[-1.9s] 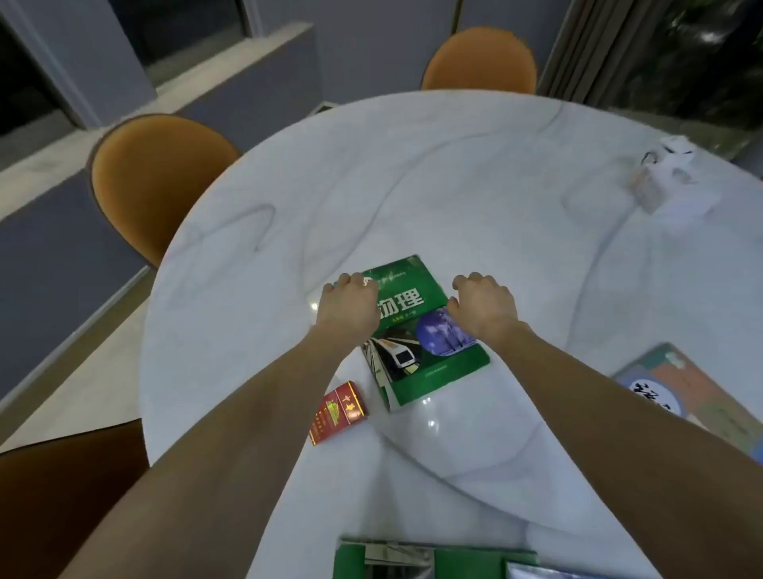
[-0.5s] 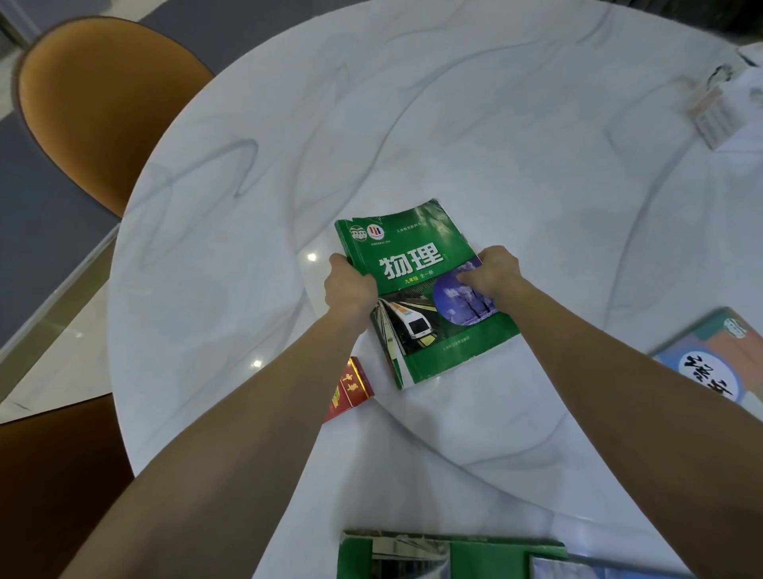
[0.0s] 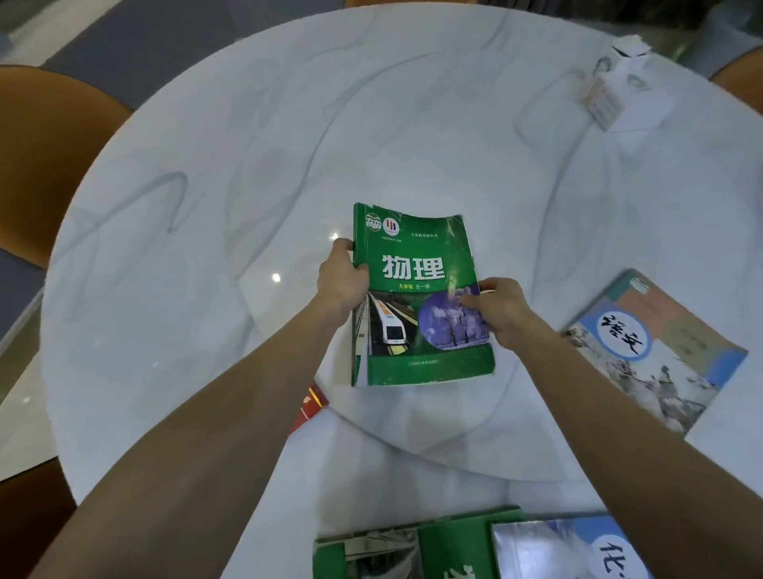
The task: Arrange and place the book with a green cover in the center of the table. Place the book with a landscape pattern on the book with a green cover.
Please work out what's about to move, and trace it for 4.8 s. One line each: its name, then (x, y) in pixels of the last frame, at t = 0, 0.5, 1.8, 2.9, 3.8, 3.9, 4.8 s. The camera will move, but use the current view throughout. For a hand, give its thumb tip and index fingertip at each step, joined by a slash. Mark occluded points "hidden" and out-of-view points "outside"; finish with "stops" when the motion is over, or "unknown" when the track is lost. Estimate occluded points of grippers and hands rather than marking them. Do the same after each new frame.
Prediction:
worn dark green physics textbook: (418, 296) (455, 323) (451, 331) stops
Chinese textbook with landscape cover: (650, 352) (650, 352) (650, 352) (653, 373) (669, 381) (662, 369) (481, 324)
left hand: (363, 266)/(357, 247) (407, 287)/(405, 268) (434, 300)/(428, 294) (596, 339)/(595, 315) (609, 340)/(604, 333) (601, 331)/(597, 322) (427, 306)/(417, 299)
right hand: (462, 303)/(466, 297) (507, 337)/(503, 337) (537, 344)/(540, 348) (701, 413)/(713, 419) (726, 417)/(730, 398) (722, 405)/(725, 384) (537, 335)/(536, 320)

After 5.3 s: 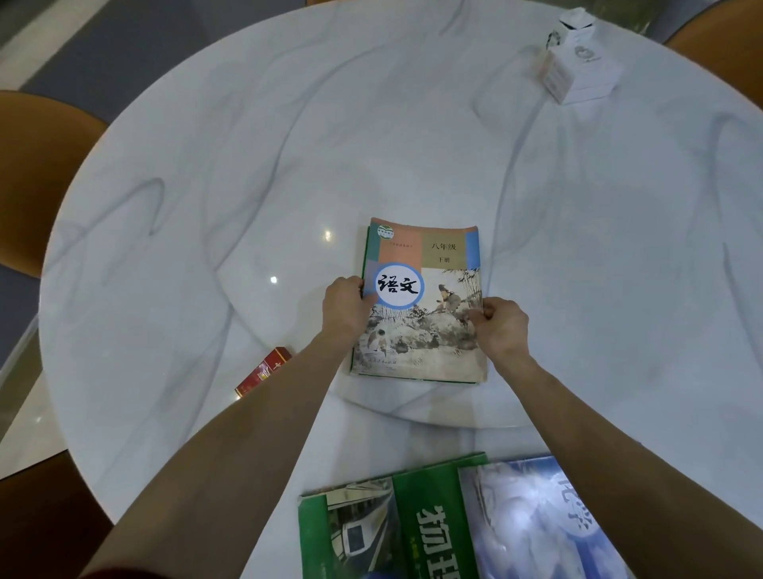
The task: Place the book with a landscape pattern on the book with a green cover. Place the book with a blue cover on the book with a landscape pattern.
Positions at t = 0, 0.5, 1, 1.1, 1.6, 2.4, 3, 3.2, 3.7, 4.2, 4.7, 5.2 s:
blue chemistry textbook: (542, 528) (542, 528) (542, 528) (542, 528) (542, 528) (548, 515) (554, 512) (563, 497) (544, 390) (454, 308) (425, 296) (420, 301)
left hand: (370, 295)/(362, 298) (367, 299)/(358, 303) (368, 298)/(357, 293) (380, 299)/(370, 286) (458, 352)/(458, 328) (553, 482)/(548, 456) (555, 467)/(570, 455) (547, 449)/(561, 430) (490, 354)/(494, 336) (392, 297)/(394, 286) (370, 290)/(366, 282) (363, 300)/(356, 300)
right hand: (474, 311)/(474, 315) (470, 315)/(472, 323) (476, 312)/(483, 312) (490, 320)/(496, 318) (554, 402)/(556, 395) outside outside outside (632, 440)/(629, 429) (527, 312)/(523, 302) (476, 286)/(475, 282) (479, 300)/(478, 309)

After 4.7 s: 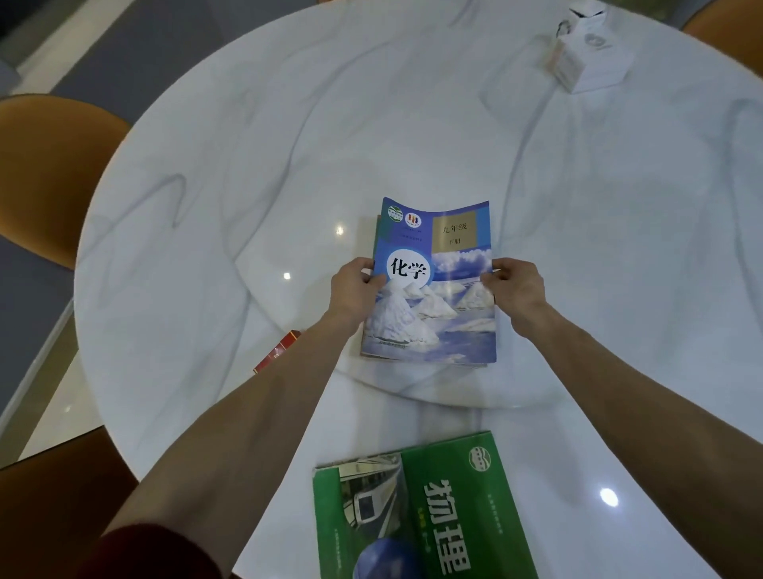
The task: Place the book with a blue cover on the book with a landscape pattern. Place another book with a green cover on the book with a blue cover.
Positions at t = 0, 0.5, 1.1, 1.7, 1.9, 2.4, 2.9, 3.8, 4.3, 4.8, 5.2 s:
blue chemistry textbook: (433, 283) (426, 286) (426, 285) (428, 337) stops
bright green physics textbook: (416, 522) (416, 522) (416, 522) (416, 522) (416, 522) (409, 513) (419, 513) (427, 501) (446, 419) (432, 303) (432, 278)
left hand: (380, 276)/(376, 269) (373, 286)/(367, 286) (374, 289)/(368, 289) (390, 305)/(386, 299) (402, 338)/(400, 326) (420, 454)/(420, 427) (408, 493)/(407, 443) (401, 462)/(408, 455) (391, 390)/(391, 385) (377, 288)/(372, 287) (383, 263)/(381, 261)
right hand: (482, 271)/(482, 268) (486, 286)/(485, 295) (488, 283)/(485, 288) (498, 321)/(497, 331) (501, 366)/(500, 372) (488, 526)/(489, 525) outside outside (527, 460)/(531, 450) (498, 301)/(501, 289) (491, 273)/(494, 263)

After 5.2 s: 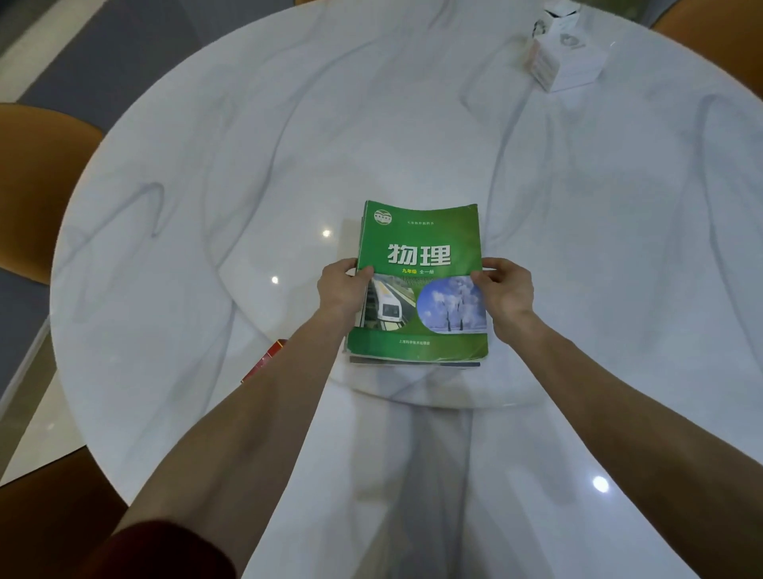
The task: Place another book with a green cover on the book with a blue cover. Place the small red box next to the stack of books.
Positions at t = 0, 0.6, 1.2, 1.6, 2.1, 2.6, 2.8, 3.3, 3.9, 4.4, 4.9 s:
small red cigarette box: (265, 362) (265, 362) (265, 362) (265, 362) (265, 362) (271, 373) (275, 374) (281, 380) (340, 364) (504, 386) (674, 378)
left hand: (369, 268)/(366, 265) (368, 279)/(359, 278) (367, 282)/(356, 288) (332, 298)/(332, 276) (270, 349)/(292, 314) (253, 400)/(284, 341) (262, 398)/(287, 341) (275, 411)/(282, 351) (335, 407)/(338, 339) (504, 440)/(516, 356) (681, 427)/(682, 351)
right hand: (476, 273)/(479, 263) (475, 286)/(470, 285) (473, 285)/(472, 282) (461, 280)/(463, 269) (340, 348)/(348, 342) (299, 388)/(313, 387) (287, 386)/(301, 380) (288, 389)/(296, 381) (362, 368)/(363, 361) (545, 395)/(540, 379) (727, 387)/(706, 368)

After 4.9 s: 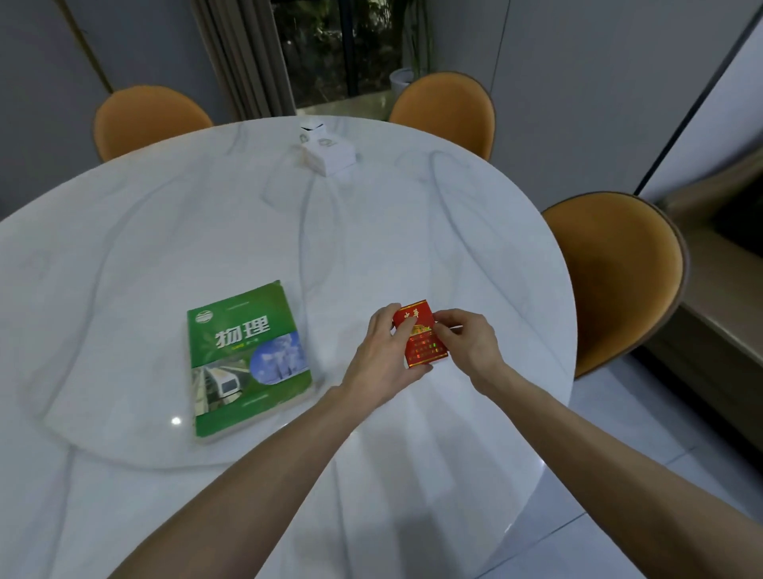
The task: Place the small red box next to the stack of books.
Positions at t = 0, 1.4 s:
small red cigarette box: (420, 333) (491, 300)
left hand: (430, 362)/(412, 313) (508, 312)/(488, 285)
right hand: (440, 323)/(430, 318) (512, 293)/(501, 289)

